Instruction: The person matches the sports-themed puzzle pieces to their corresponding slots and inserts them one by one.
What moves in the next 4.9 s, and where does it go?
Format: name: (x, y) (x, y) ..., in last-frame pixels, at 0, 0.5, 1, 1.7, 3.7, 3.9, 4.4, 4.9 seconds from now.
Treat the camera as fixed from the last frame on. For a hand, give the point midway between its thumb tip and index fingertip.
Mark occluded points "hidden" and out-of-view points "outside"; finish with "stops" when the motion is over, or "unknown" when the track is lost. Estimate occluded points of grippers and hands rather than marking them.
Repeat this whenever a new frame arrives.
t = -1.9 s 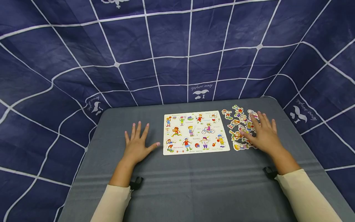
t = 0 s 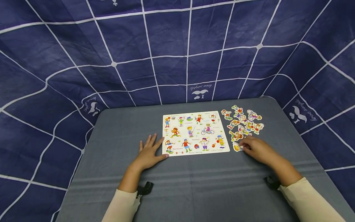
blond child in purple puzzle piece: (240, 147) (240, 147) (237, 144) (232, 140) (204, 135) (202, 134) (195, 132) (191, 132)
right hand: (242, 149) (241, 149) (239, 147) (232, 144) (203, 137) (200, 136) (194, 134) (190, 133)

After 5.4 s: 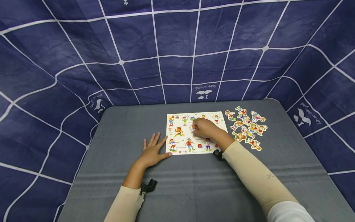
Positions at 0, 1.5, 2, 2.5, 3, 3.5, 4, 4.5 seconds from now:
right hand: (192, 132) (193, 129) (196, 125) (203, 125) (215, 126) (227, 127) (236, 129) (240, 134)

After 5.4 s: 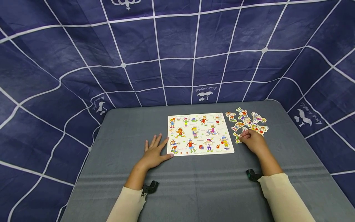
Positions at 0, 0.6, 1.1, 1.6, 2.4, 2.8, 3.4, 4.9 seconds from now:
running child puzzle piece: (240, 137) (240, 136) (239, 135) (238, 134) (232, 131) (227, 131) (217, 131) (191, 131)
right hand: (242, 138) (242, 138) (242, 135) (239, 133) (232, 130) (227, 130) (217, 131) (190, 130)

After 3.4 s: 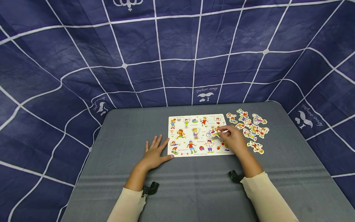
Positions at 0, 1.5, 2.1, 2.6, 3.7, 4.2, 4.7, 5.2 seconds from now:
running child puzzle piece: (218, 133) (192, 132) (184, 132) (181, 132) stops
right hand: (218, 132) (191, 131) (182, 132) (178, 132) (178, 135) (178, 135) (178, 133) (180, 130)

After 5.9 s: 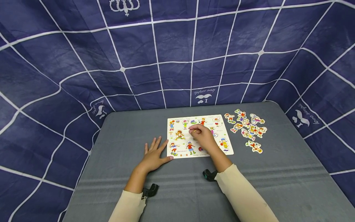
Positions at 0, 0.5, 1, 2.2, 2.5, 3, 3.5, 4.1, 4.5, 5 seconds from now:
right hand: (188, 130) (197, 130) (207, 130) (235, 136) (243, 138) (255, 142) (258, 146) (256, 149) stops

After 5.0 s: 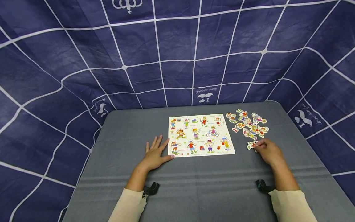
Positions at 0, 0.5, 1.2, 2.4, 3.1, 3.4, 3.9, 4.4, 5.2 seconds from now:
red-shirted soccer player puzzle piece: (254, 145) (252, 142) (246, 136) (234, 128) (227, 122) (221, 121) (215, 120) (209, 119) (204, 120)
right hand: (257, 148) (253, 140) (248, 136) (236, 127) (228, 122) (223, 121) (215, 120) (208, 118) (204, 119)

